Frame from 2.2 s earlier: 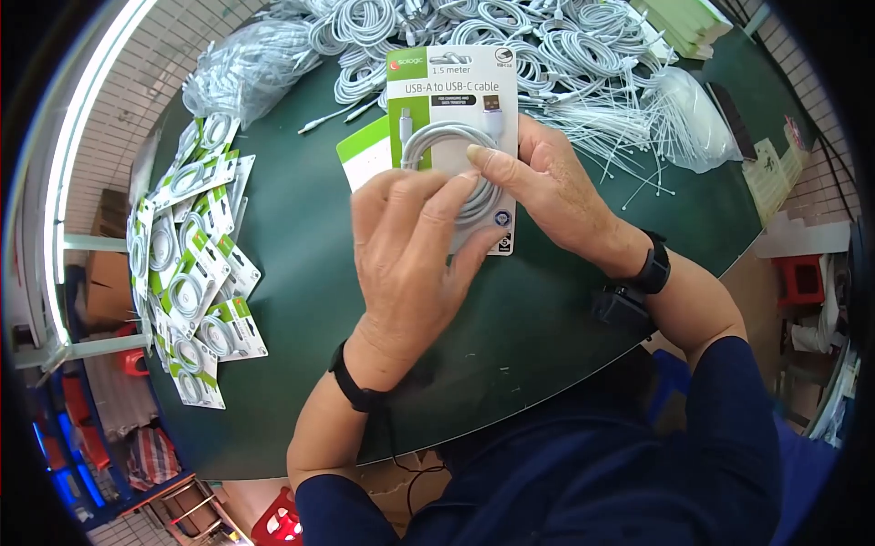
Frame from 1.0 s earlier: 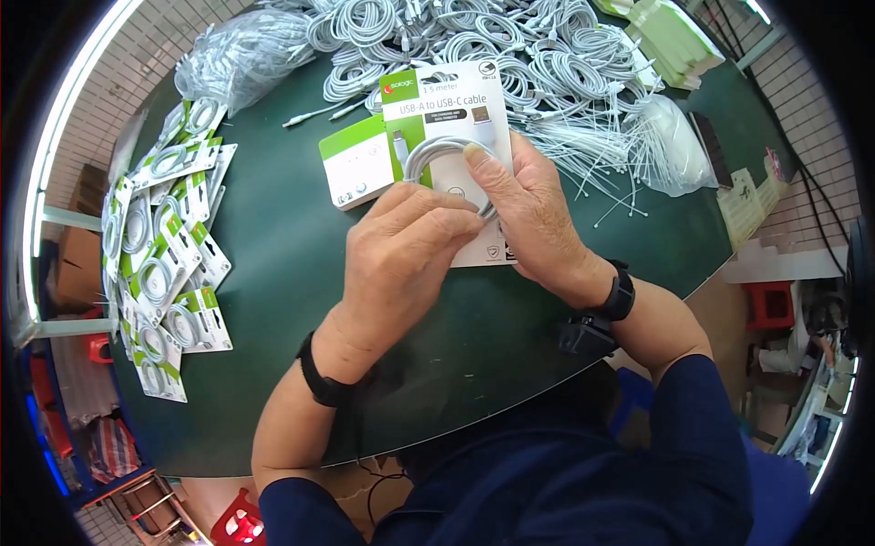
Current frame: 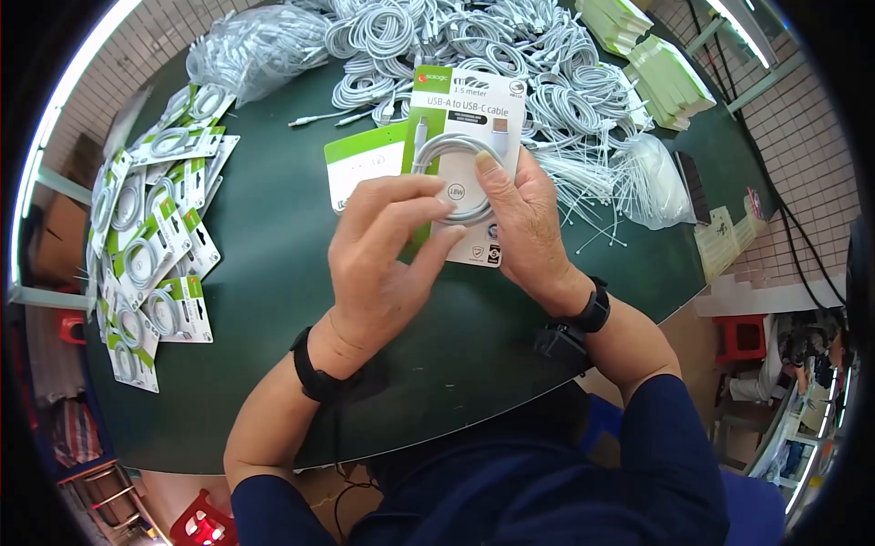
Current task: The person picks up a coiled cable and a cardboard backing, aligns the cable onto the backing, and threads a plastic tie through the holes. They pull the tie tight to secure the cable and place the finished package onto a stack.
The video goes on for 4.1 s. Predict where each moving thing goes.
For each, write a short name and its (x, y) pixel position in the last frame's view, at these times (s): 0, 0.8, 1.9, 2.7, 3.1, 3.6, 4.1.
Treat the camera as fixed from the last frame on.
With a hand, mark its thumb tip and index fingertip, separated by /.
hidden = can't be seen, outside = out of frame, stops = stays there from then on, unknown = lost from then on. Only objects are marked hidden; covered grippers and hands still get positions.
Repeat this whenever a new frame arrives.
green and white cardboard backing: (461, 167) (438, 221) (413, 196) (426, 208) (438, 216) (381, 185) (382, 164)
coiled white USB cable: (457, 179) (436, 231) (423, 217) (435, 229) (449, 238) (414, 186) hidden
left hand: (447, 225)/(437, 199) (417, 233)/(395, 178) (406, 210)/(395, 182) (425, 221)/(413, 196) (418, 211)/(423, 213) (357, 196)/(374, 170) (392, 202)/(371, 159)
right hand: (484, 154)/(465, 145) (495, 185)/(512, 113) (509, 166)/(507, 150) (523, 178)/(526, 172) (523, 175)/(525, 175) (520, 171)/(522, 169) (520, 143)/(531, 143)

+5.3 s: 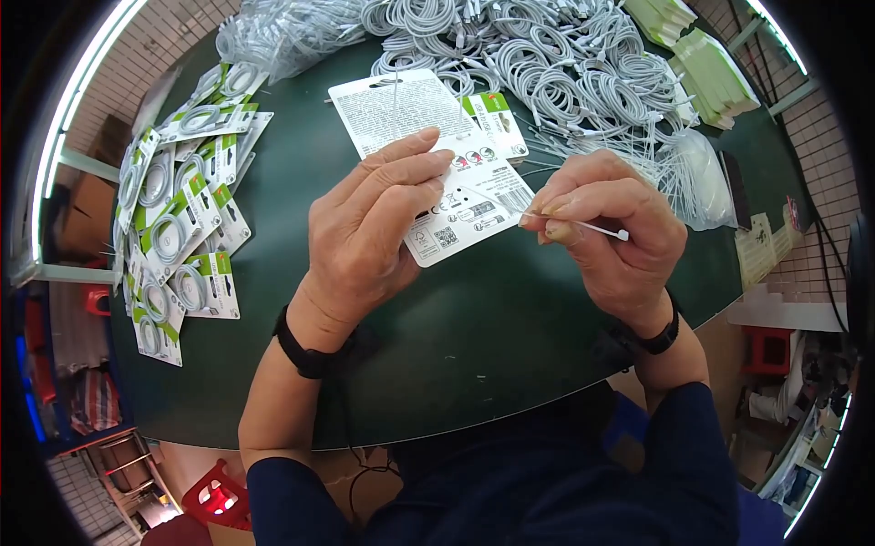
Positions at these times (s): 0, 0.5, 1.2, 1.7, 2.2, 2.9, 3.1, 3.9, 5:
green and white cardboard backing: (435, 164) (432, 164) (443, 178) (445, 190) (563, 329) (459, 234) (461, 235) (465, 231) (459, 192)
coiled white USB cable: hidden hidden hidden hidden hidden (460, 226) (459, 228) (468, 235) (478, 206)
white plastic zip tie: (563, 221) (558, 217) (556, 250) (545, 265) (589, 273) hidden hidden (474, 210) (484, 238)
left hand: (461, 206)/(429, 193) (462, 213)/(435, 198) (479, 226)/(460, 218) (478, 240)/(468, 235) (536, 322)/(537, 313) (413, 166)/(439, 149) (418, 167)/(442, 153) (451, 186)/(456, 163) (445, 190)/(437, 146)
right hand: (535, 231)/(556, 210) (536, 229)/(551, 211) (527, 235)/(543, 227) (526, 242)/(532, 241) (566, 322)/(569, 300) (508, 236)/(490, 219) (495, 245)/(468, 228) (485, 206)/(481, 206) (486, 288)/(511, 276)

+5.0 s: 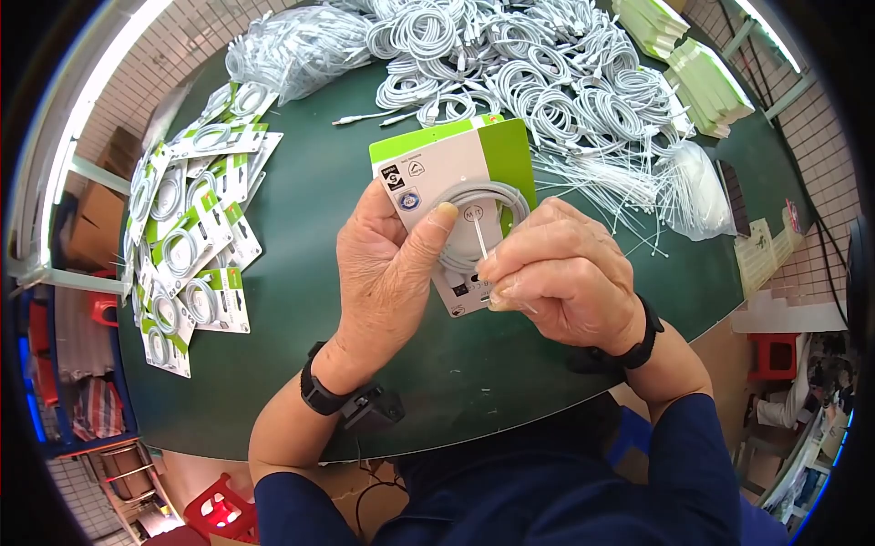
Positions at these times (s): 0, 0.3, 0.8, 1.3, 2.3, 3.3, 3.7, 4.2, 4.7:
green and white cardboard backing: (461, 212) (461, 212) (477, 237) (484, 249) (481, 246) (482, 249) (482, 250) (479, 254) (499, 263)
coiled white USB cable: (479, 224) (480, 224) (478, 244) (488, 252) (483, 251) (486, 255) (487, 257) (489, 262) (503, 271)
white plastic zip tie: (484, 254) (480, 252) (509, 251) (502, 190) (489, 213) (490, 218) (502, 237) (502, 244) (512, 254)
left hand: (447, 210)/(440, 168) (448, 211)/(440, 169) (466, 221)/(459, 181) (473, 226)/(469, 190) (469, 223)/(467, 187) unknown
right hand: (486, 301)/(509, 288) (483, 304)/(504, 293) (494, 242)/(506, 231) (509, 205)/(499, 189) (512, 235)/(503, 230) (509, 230)/(501, 226) (506, 224)/(500, 216) (507, 233)/(501, 220) (524, 183)/(510, 188)

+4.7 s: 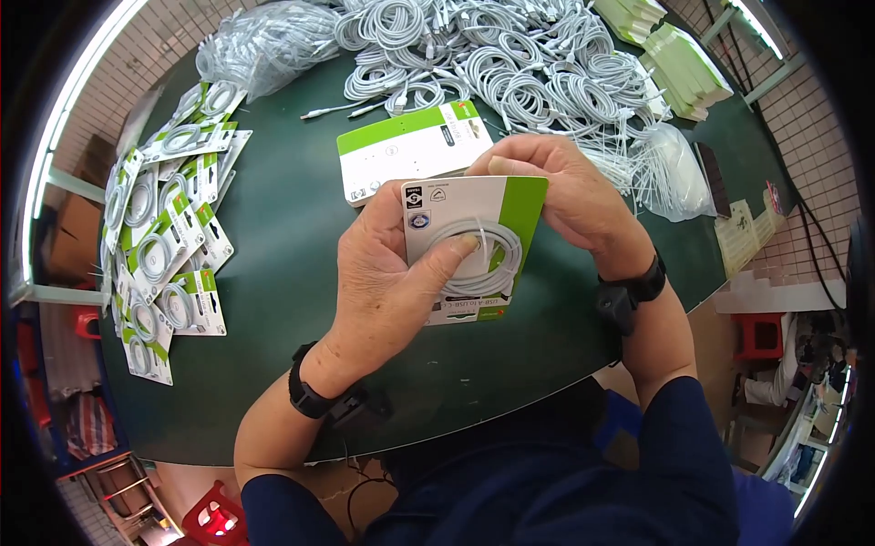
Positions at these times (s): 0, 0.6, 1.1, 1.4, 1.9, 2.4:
green and white cardboard backing: (469, 248) (482, 255) (481, 258) (477, 257) (475, 267) (447, 256)
coiled white USB cable: (473, 257) (486, 269) (487, 271) (481, 269) (480, 280) (452, 264)
white plastic zip tie: (483, 239) (493, 252) (493, 254) (485, 250) (481, 244) hidden
left hand: (469, 240)/(451, 188) (484, 255)/(461, 205) (485, 256)/(463, 206) (480, 254)/(460, 207) (485, 259)/(459, 212) (450, 216)/(432, 192)
right hand: (492, 165)/(479, 171) (489, 217)/(473, 210) (492, 217)/(482, 212) (478, 202)/(477, 203) (460, 195)/(475, 193) (503, 127)/(508, 129)

